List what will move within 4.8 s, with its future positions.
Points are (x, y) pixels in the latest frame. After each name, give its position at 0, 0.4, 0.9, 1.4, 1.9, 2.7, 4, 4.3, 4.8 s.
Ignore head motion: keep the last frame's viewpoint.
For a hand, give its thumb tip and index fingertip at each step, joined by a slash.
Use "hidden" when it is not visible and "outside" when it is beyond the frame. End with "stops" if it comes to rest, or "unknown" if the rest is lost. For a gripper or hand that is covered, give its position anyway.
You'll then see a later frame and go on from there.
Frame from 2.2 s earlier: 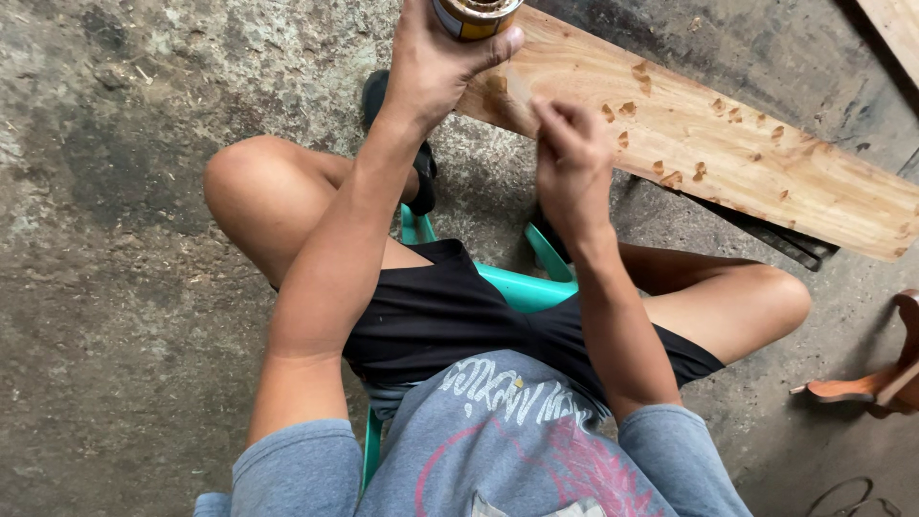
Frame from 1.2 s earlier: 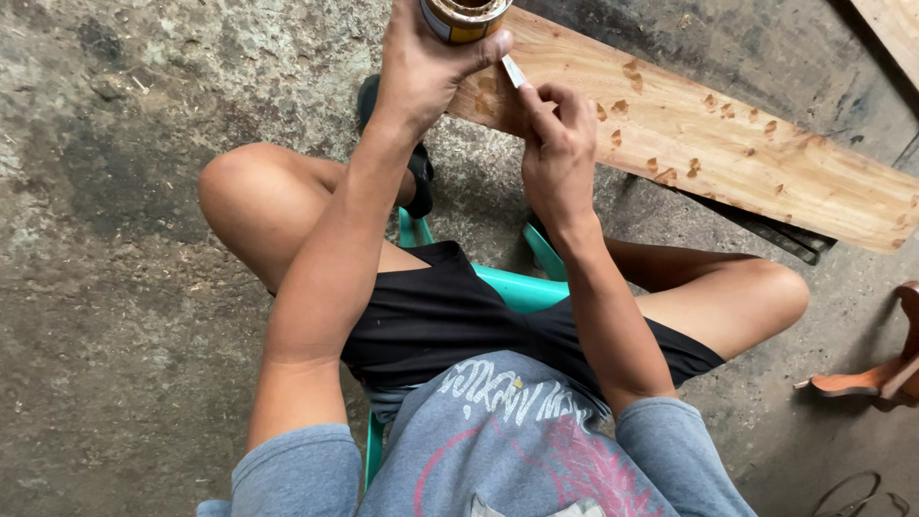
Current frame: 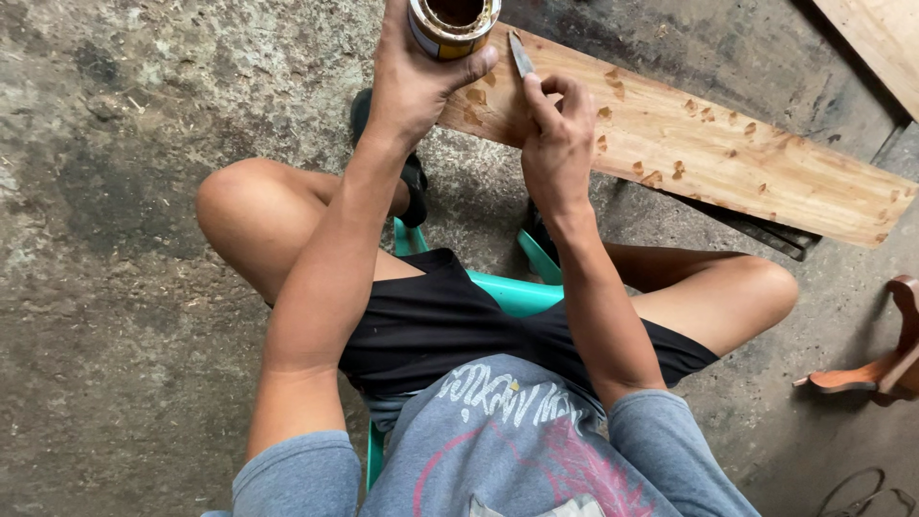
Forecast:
open tin can of wood filler: (454, 23) (450, 24) (448, 28) (447, 35) (448, 40) (454, 32) (465, 58) (465, 61) (475, 39)
small knife: (526, 63) (530, 54) (515, 124) (522, 115) (474, 128) (505, 132) (578, 118) (581, 120) (676, 199)
left hand: (492, 66)/outside (489, 66)/outside (486, 61)/outside (490, 62)/(445, 2) (493, 67)/(456, 15) (496, 70)/outside (507, 106)/(466, 27) (505, 108)/(468, 37) (521, 95)/(473, 5)
right hand: (536, 103)/(528, 78) (540, 96)/(530, 74) (533, 156)/(524, 135) (528, 156)/(523, 124) (508, 165)/(498, 134) (537, 166)/(529, 136) (584, 153)/(585, 126) (585, 154)/(582, 131) (662, 204)/(673, 187)

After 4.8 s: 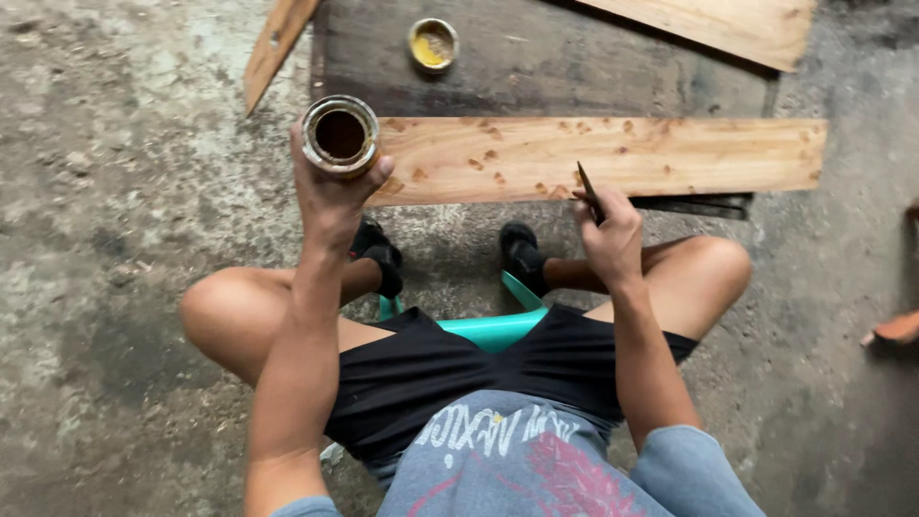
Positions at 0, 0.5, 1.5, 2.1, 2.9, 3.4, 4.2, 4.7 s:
open tin can of wood filler: (340, 136) (479, 228) (528, 287) (524, 272) (439, 156) stops
small knife: (590, 194) (635, 142) (710, 135) (565, 236) (536, 210) (566, 235) (562, 218) (555, 217)
long light wooden plank: (574, 158) (558, 162) (607, 151) (534, 176) (507, 166) stops
left hand: (393, 162)/(332, 115) (489, 260)/(479, 193) (517, 319)/(548, 254) (521, 308)/(541, 240) (464, 183)/(433, 128) stops
right hand: (580, 202)/(584, 185) (635, 182)/(643, 122) (689, 139)/(690, 133) (579, 218)/(571, 210) (524, 244)/(537, 219) (574, 260)/(579, 236) (574, 250)/(573, 227) (574, 243)/(569, 218)

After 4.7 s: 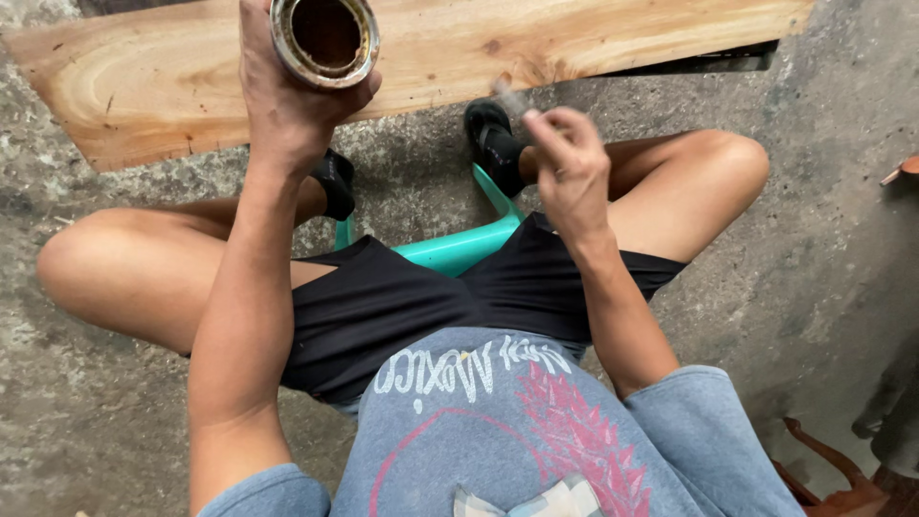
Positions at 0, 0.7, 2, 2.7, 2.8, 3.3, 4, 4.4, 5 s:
open tin can of wood filler: (324, 39) (374, 66) (372, 57) (424, 95) (426, 105) (315, 32) stops
small knife: (517, 106) (594, 87) (566, 98) (464, 126) (465, 113) (520, 104) (496, 103) (485, 97) (467, 93)
left hand: (382, 74)/outside (425, 105)/(360, 28) (421, 96)/(358, 21) (450, 115)/(395, 34) (453, 129)/(410, 45) (372, 71)/(289, 0) (351, 61)/(279, 9) stops
right hand: (546, 139)/(535, 106) (600, 132)/(599, 100) (565, 136)/(553, 105) (503, 147)/(491, 118) (492, 131)/(482, 108) (532, 132)/(526, 107) (517, 129)/(507, 104) (514, 122)/(502, 97) (500, 124)/(486, 98)

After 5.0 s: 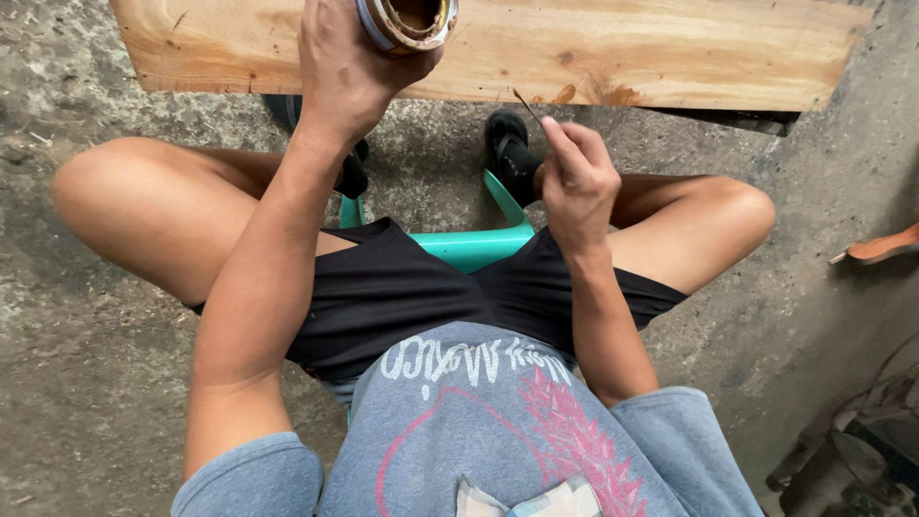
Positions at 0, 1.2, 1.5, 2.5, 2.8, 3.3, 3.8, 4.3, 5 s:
open tin can of wood filler: (408, 22) (407, 22) (406, 23) (407, 7) (408, 3) outside outside outside outside
small knife: (531, 111) (504, 109) (492, 103) (515, 14) (528, 13) (513, 11) (508, 18) (519, 11) outside
right hand: (553, 147)/(549, 121) (527, 141)/(515, 111) (518, 143)/(503, 107) (542, 58)/(532, 28) (536, 56)/(528, 34) (530, 60)/(518, 32) (532, 57)/(521, 34) (533, 61)/(528, 28) (532, 41)/(522, 11)

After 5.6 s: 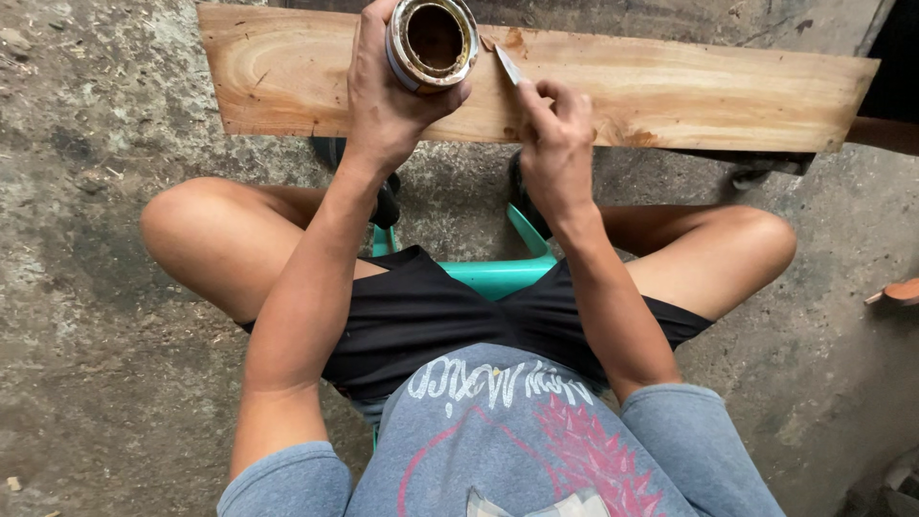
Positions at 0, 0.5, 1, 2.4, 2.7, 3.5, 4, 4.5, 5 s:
open tin can of wood filler: (431, 43) (420, 36) (399, 29) (394, 40) (390, 33) (387, 26) (387, 33) (415, 73) (430, 127)
small knife: (511, 69) (488, 57) (495, 56) (510, 60) (497, 64) (473, 58) (460, 68) (541, 156) (805, 173)
left hand: (477, 88)/(418, 10) (469, 79)/(410, 5) (457, 74)/outside (446, 76)/outside (447, 75)/(380, 1) (443, 73)/outside (442, 74)/(377, 0) (453, 129)/(418, 60) (459, 176)/(448, 120)
right hand: (535, 111)/(524, 83) (524, 93)/(505, 66) (520, 96)/(506, 67) (524, 76)/(511, 56) (525, 76)/(511, 55) (501, 83)/(486, 72) (499, 110)/(469, 72) (561, 172)/(555, 153) (788, 202)/(801, 188)

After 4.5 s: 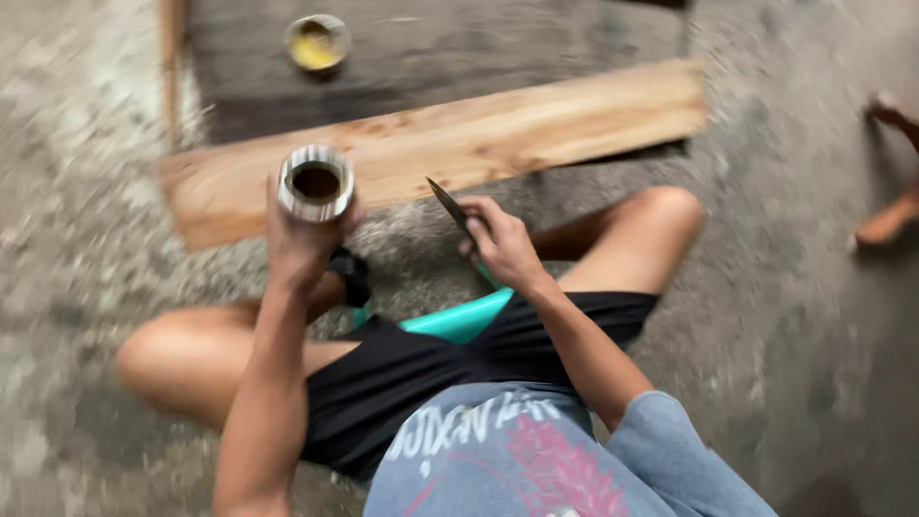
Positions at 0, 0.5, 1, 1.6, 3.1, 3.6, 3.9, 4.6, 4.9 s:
open tin can of wood filler: (316, 185) (340, 220) (411, 202) (618, 111) (615, 114) (614, 117) stops
small knife: (452, 210) (697, 145) (708, 175) (668, 166) (662, 180) (659, 180) (658, 172) (657, 172) (669, 178)
left hand: (361, 215)/(316, 175) (380, 249)/(357, 210) (454, 232)/(433, 198) (627, 147)/(629, 81) (621, 138)/(629, 83) (620, 144)/(631, 89) stops
right hand: (474, 217)/(463, 204) (695, 174)/(701, 158) (704, 198)/(711, 184) (657, 202)/(673, 183) (662, 214)/(664, 196) (665, 211)/(662, 196) (666, 204)/(663, 186) (662, 204)/(659, 188) (672, 209)/(674, 192)

